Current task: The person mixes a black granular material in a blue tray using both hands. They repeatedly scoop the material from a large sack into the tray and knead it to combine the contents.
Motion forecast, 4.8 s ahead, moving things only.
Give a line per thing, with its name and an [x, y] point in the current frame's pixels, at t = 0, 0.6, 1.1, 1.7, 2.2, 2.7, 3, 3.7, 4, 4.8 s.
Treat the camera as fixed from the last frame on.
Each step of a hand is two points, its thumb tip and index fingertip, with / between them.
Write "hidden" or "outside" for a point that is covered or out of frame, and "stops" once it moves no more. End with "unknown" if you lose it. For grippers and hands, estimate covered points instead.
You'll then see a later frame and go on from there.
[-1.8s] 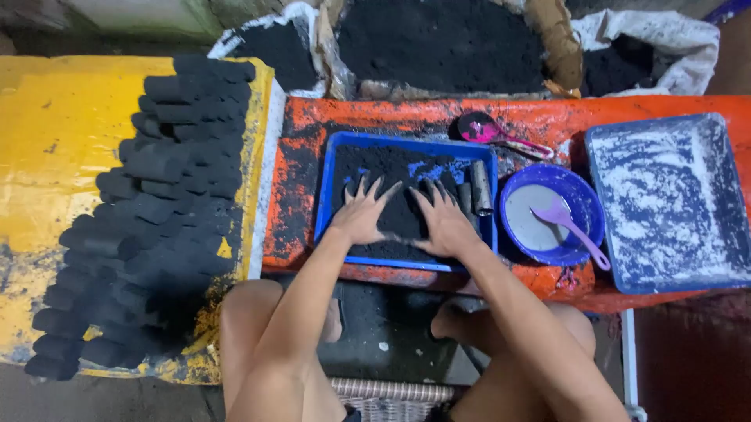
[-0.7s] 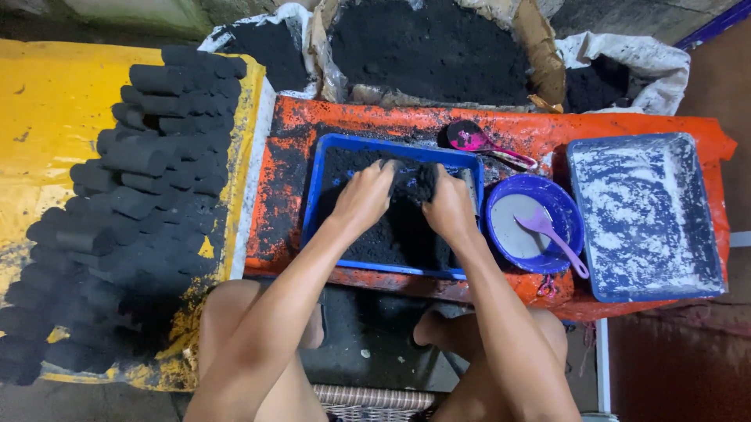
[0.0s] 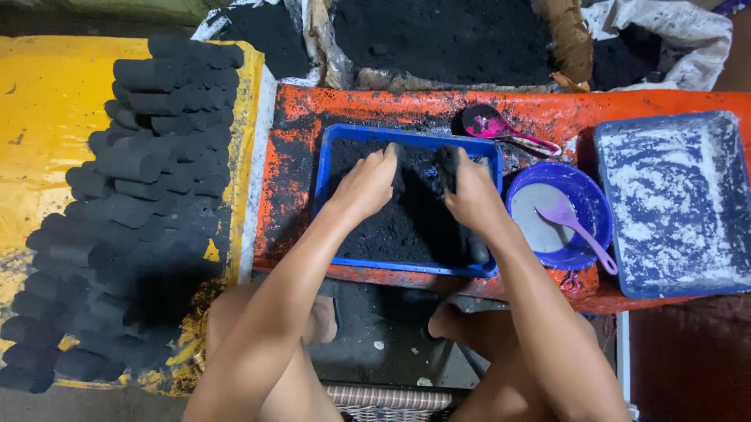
left hand: [383, 187]/[390, 149] [398, 168]/[399, 145] [382, 169]/[387, 147] [377, 179]/[387, 161] [397, 161]/[394, 166] [379, 164]/[383, 149] [376, 162]/[372, 159] [409, 227]/[399, 165] [416, 220]/[410, 164] [395, 205]/[401, 188]
right hand: [451, 183]/[449, 166] [461, 165]/[457, 175] [456, 168]/[457, 172] [443, 175]/[435, 151] [447, 163]/[447, 163] [415, 180]/[417, 166] [384, 219]/[383, 191] [406, 245]/[425, 174] [398, 225]/[415, 161] [408, 216]/[411, 192]

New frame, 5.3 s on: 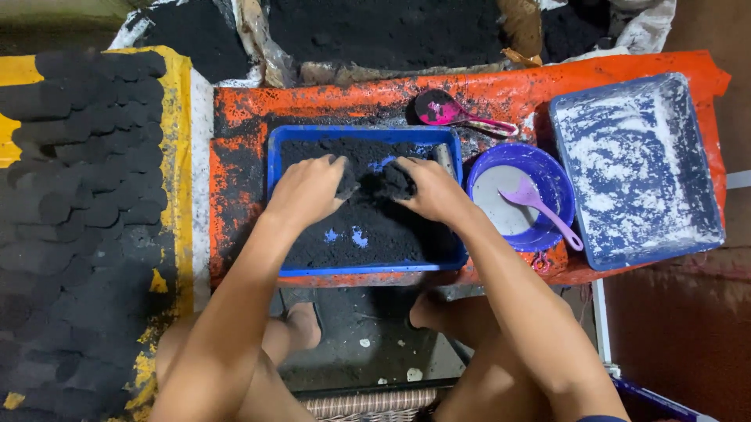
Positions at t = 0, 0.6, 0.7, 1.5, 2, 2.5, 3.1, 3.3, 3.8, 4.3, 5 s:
pink plastic scoop: [442, 110] [442, 110] [442, 110] [442, 110] [442, 110] [442, 110] [440, 99] [438, 102] [472, 3] [439, 23] [367, 18]
black granular mixture: [370, 202] [368, 200] [367, 198] [369, 199] [369, 200] [368, 199] [372, 195] [346, 199] stops
left hand: [338, 196]/[342, 164] [332, 194]/[342, 167] [333, 187]/[342, 163] [345, 177]/[346, 148] [329, 171]/[340, 149] [340, 182]/[345, 149] [358, 180]/[359, 173] [370, 182]/[365, 156] [407, 202]/[397, 153] [408, 205]/[397, 152] [405, 212]/[400, 159]
right hand: [393, 196]/[395, 170] [395, 182]/[396, 158] [398, 178]/[398, 160] [407, 162]/[402, 171] [406, 172]/[406, 169] [400, 179]/[391, 151] [456, 112]/[471, 104] [460, 111]/[469, 103] [486, 0]/[505, 0] [444, 23]/[463, 28] [371, 26]/[384, 29]

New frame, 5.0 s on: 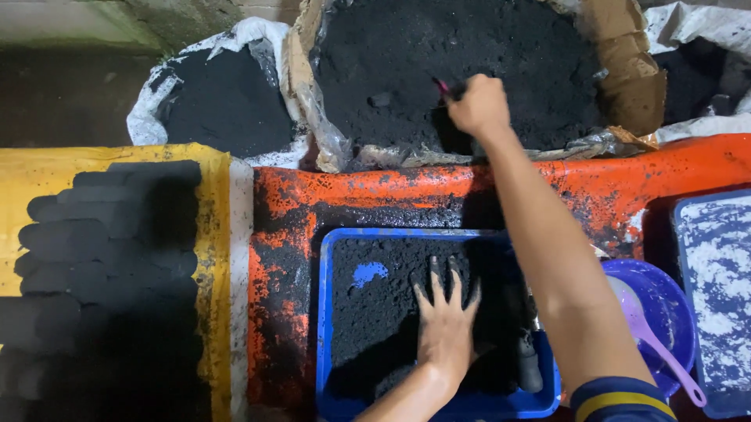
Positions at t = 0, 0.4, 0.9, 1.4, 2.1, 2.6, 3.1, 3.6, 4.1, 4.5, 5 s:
pink plastic scoop: [442, 88] [423, 82] [574, 101] [516, 109] [496, 97] [620, 194] [486, 319] [540, 272] [595, 206] stops
black granular mixture: [405, 319] [405, 319] [405, 319] [405, 319] [405, 319] [405, 319] [445, 331] [457, 355] [442, 313] [437, 321] [433, 318]
left hand: [488, 355]/[482, 281] [489, 355]/[484, 279] [498, 351]/[483, 278] [495, 353]/[484, 278] [503, 347]/[483, 280] [482, 383]/[446, 316] [432, 383]/[404, 336] outside/[457, 372] [460, 384]/[474, 339] [443, 362]/[442, 322] [411, 376]/[415, 336]
right hand: [449, 101]/[464, 102] [428, 87]/[441, 88] [582, 107]/[615, 104] [533, 120]/[550, 125] [511, 109]/[523, 121] [657, 241]/[655, 239] [543, 410]/[543, 396] [598, 369]/[602, 350] [653, 244]/[651, 223] [475, 397]/[475, 341] outside/[489, 359]

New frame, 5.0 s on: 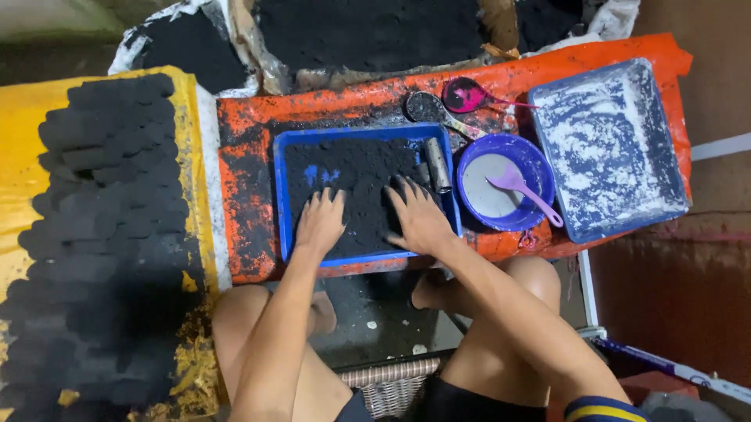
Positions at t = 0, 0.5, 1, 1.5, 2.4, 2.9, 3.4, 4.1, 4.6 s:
left hand: [343, 221]/[342, 192] [358, 239]/[337, 178] [339, 198]/[333, 175] [320, 175]/[320, 154] [352, 239]/[325, 205] [370, 249]/[371, 236] [361, 231]/[350, 180] [353, 233]/[324, 193] [341, 242]/[303, 222]
right hand: [388, 241]/[387, 188] [366, 228]/[361, 164] [379, 197]/[376, 160] [357, 157]/[359, 144] [394, 245]/[396, 200] [382, 245]/[375, 221] [364, 227]/[358, 186] [381, 235]/[399, 184] [385, 251]/[418, 216]

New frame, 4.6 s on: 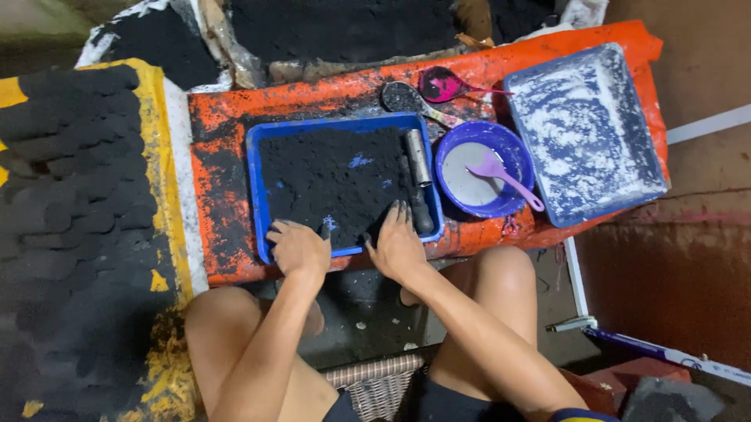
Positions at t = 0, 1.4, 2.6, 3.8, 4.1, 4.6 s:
shiny metal tube mold: [418, 158] [406, 146] stops
black plunger rod: [415, 197] [388, 154] [378, 145] stops
left hand: [319, 235]/[279, 216] [353, 200]/[292, 171] [331, 201]/[320, 175] [308, 184]/[309, 155] [306, 189]/[307, 164] [301, 185]/[303, 164]
right hand: [364, 240]/[396, 203] [394, 189]/[404, 173] [349, 216]/[336, 180] [360, 167]/[359, 164] [353, 166]/[358, 172] [353, 180]/[349, 169]

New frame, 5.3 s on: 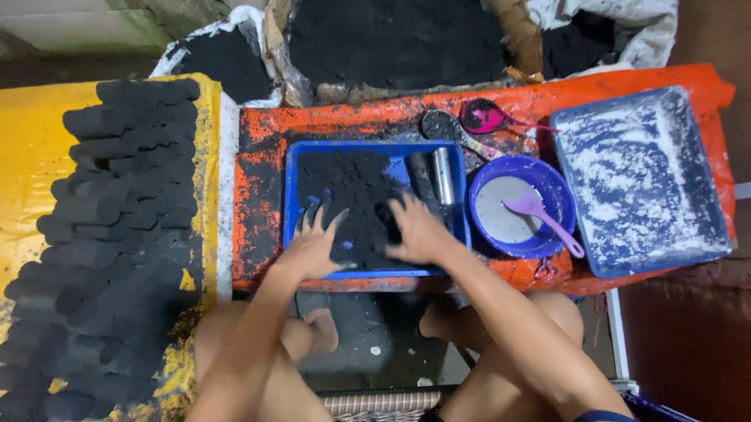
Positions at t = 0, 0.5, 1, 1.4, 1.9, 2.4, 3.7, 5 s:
left hand: [351, 270]/[345, 213] [364, 236]/[351, 179] [341, 223]/[347, 204] [347, 212]/[340, 186] [339, 203]/[337, 186] [333, 211]/[334, 189] [360, 205]/[344, 179] [331, 187]/[328, 202]
right hand: [383, 256]/[388, 203] [365, 245]/[359, 180] [376, 234]/[365, 199] [373, 200]/[371, 181] [385, 183]/[387, 194] [391, 196]/[386, 190] [350, 236]/[352, 183] [383, 175]/[386, 191]

